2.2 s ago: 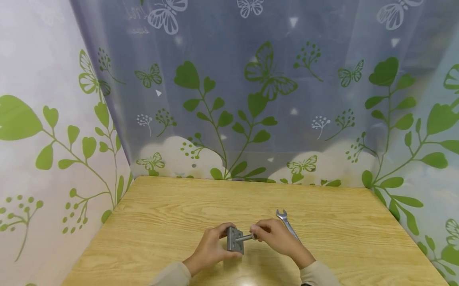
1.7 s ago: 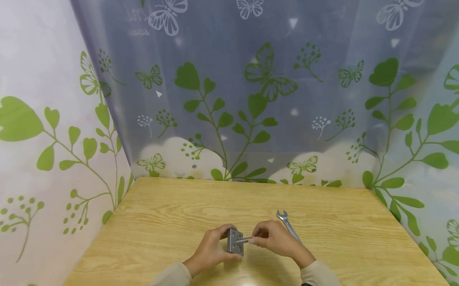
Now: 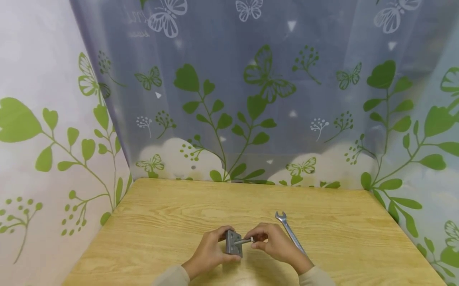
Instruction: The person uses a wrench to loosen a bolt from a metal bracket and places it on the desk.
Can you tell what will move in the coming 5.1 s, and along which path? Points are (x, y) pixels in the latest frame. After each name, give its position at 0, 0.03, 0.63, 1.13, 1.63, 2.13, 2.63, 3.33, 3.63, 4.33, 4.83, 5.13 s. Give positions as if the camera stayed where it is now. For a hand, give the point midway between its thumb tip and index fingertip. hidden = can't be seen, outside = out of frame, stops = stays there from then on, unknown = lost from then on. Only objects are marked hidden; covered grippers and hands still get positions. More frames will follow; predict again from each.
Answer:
silver hex bolt: (244, 241) (244, 242) (243, 241) (244, 240) (243, 240) (243, 240) (244, 239) (243, 237) (242, 232) (242, 234) (242, 238) (244, 238)
right hand: (247, 237) (247, 237) (251, 235) (248, 234) (248, 228) (248, 234) (248, 234) (251, 234) (247, 227) (249, 228) (248, 232) (247, 234)

